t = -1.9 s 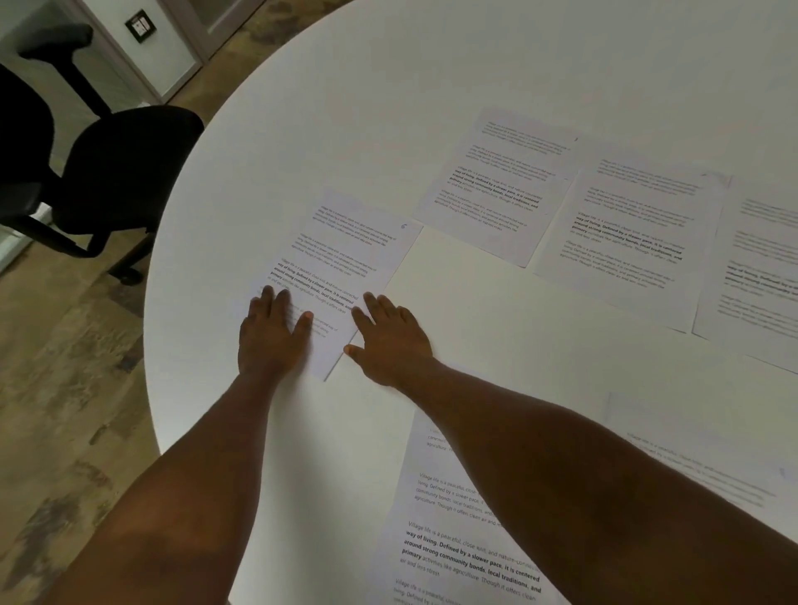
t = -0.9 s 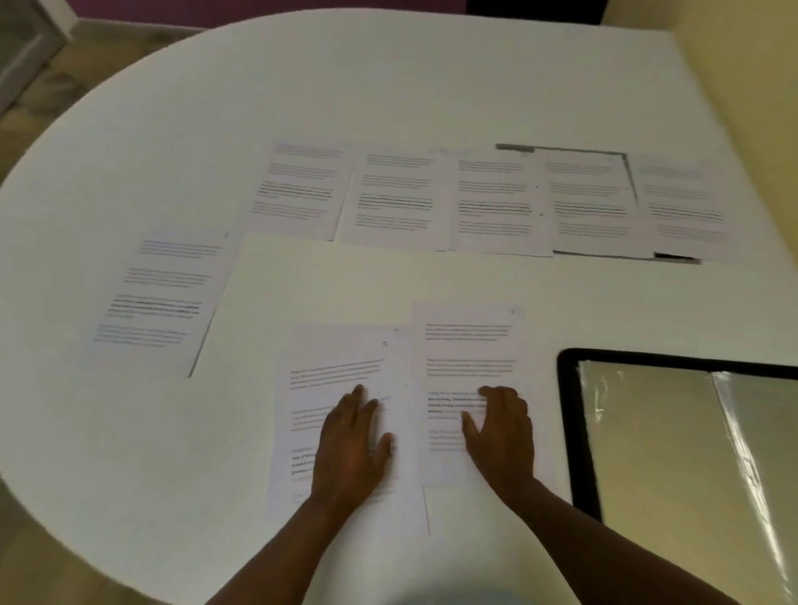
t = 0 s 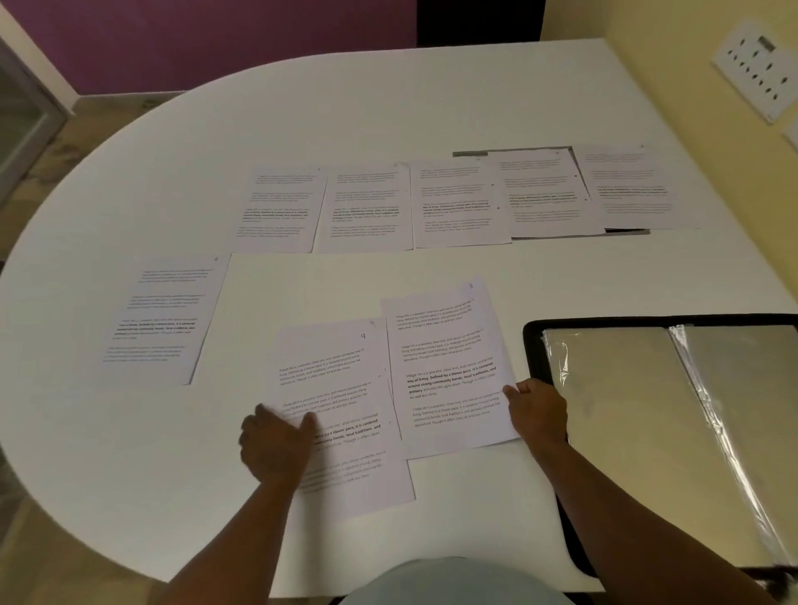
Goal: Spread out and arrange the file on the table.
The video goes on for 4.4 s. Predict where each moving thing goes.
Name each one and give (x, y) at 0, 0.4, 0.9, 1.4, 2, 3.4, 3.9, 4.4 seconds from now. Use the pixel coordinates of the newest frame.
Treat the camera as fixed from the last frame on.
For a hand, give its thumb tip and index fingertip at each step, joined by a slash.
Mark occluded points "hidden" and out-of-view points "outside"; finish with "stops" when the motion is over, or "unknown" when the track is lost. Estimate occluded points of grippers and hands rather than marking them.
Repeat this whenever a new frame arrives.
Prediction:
printed sheet numbered 7: (449, 368) (448, 374) (505, 369) (523, 352) (510, 368) (270, 308) (268, 318) (248, 317)
printed sheet numbered 9: (337, 424) (348, 432) (414, 408) (450, 423) (445, 421) (451, 406) stops
left hand: (315, 424)/(271, 425) (314, 425)/(288, 431) (366, 394)/(371, 387) (401, 410)/(409, 402) (395, 400)/(401, 397) (217, 336)/(221, 322) (225, 348)/(206, 336) (195, 356)/(180, 351)
right hand: (509, 386)/(513, 396) (501, 396)/(502, 401) (531, 378)/(545, 364) (515, 372)/(514, 376) (547, 344)/(546, 351) (314, 289)/(317, 284) (287, 331)/(299, 303) (260, 339)/(274, 305)

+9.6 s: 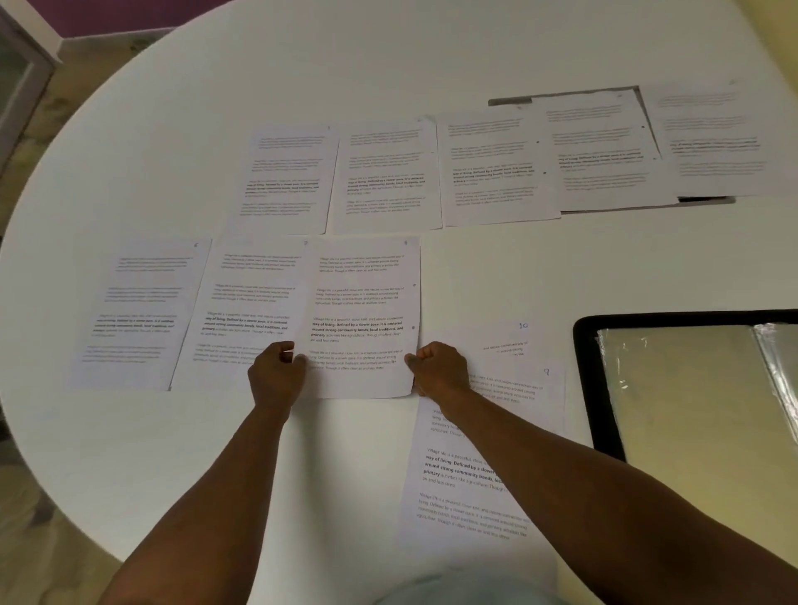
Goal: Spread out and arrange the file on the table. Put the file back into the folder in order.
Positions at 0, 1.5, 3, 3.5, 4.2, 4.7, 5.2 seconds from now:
printed sheet numbered 9: (480, 468) (493, 477) (483, 315) (481, 308) (486, 296) stops
printed sheet numbered 10: (493, 346) (497, 358) (653, 274) (620, 284) (608, 267) stops
left hand: (300, 355)/(291, 345) (456, 471)/(408, 447) (430, 316)/(428, 320) (441, 308)/(420, 298) (503, 362)/(474, 336) (638, 485)/(610, 433) (667, 507)/(634, 488)
right hand: (410, 355)/(417, 364) (550, 448)/(566, 451) (714, 284)/(721, 301) (684, 286)/(690, 307) (656, 369)/(678, 353) (752, 475)/(767, 448) outside

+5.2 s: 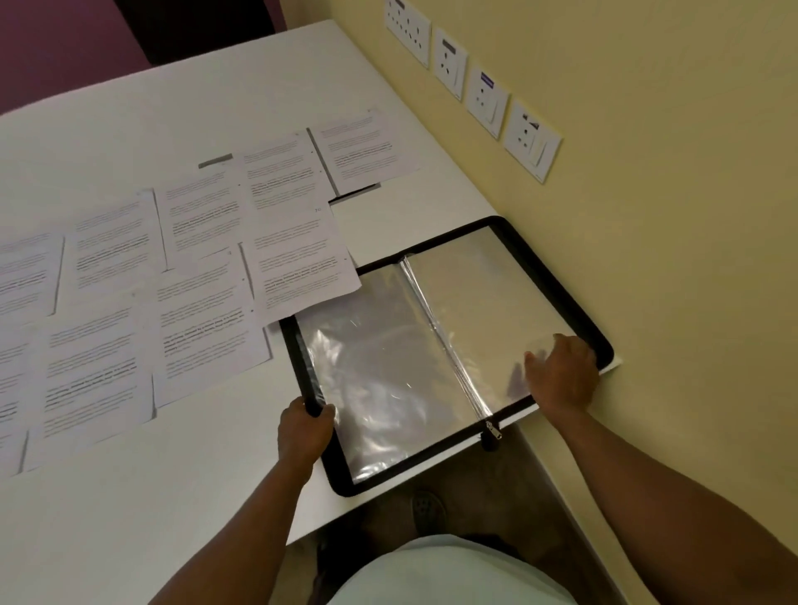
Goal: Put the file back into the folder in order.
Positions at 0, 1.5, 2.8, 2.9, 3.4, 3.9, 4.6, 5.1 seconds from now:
black zip folder with plastic sleeves: (445, 339) (444, 381) (265, 415) (265, 414) (273, 416) (279, 420) stops
left hand: (330, 407)/(318, 406) (294, 444)/(278, 424) (74, 507)/(69, 484) (79, 505)/(77, 482) (92, 489)/(83, 479) (83, 484)/(85, 487) (85, 487)/(80, 495) (78, 474)/(77, 455)
right hand: (528, 355)/(558, 341) (617, 422)/(604, 403) (392, 440)/(399, 423) (404, 422)/(409, 423) (368, 349)/(383, 350) (379, 347)/(385, 354) (381, 363)/(390, 361) (384, 347)/(392, 349)

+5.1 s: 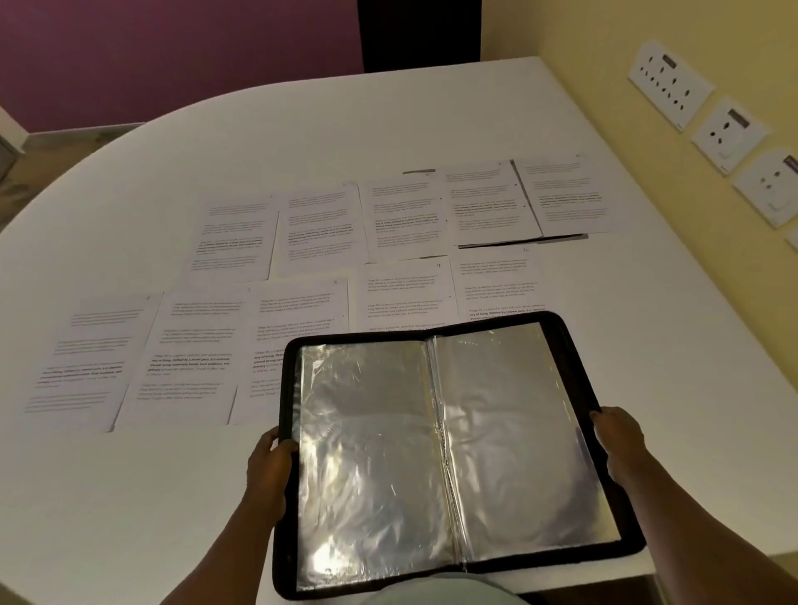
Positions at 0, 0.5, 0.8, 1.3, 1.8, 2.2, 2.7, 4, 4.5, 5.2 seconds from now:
left hand: (291, 448)/(290, 428) (290, 460)/(288, 437) (298, 455)/(287, 451) (325, 391)/(313, 378) (292, 358)/(282, 349) (330, 390)/(312, 401) (331, 429)/(327, 428) (486, 489)/(487, 414) (483, 491)/(482, 400) (360, 342)/(337, 317)
right hand: (598, 417)/(598, 419) (598, 430)/(598, 427) (575, 412)/(593, 410) (448, 375)/(459, 363) (373, 354)/(381, 337) (367, 380)/(372, 344) (381, 411)/(390, 398) (535, 396)/(546, 371) (497, 388)/(517, 350) (389, 331)/(398, 319)

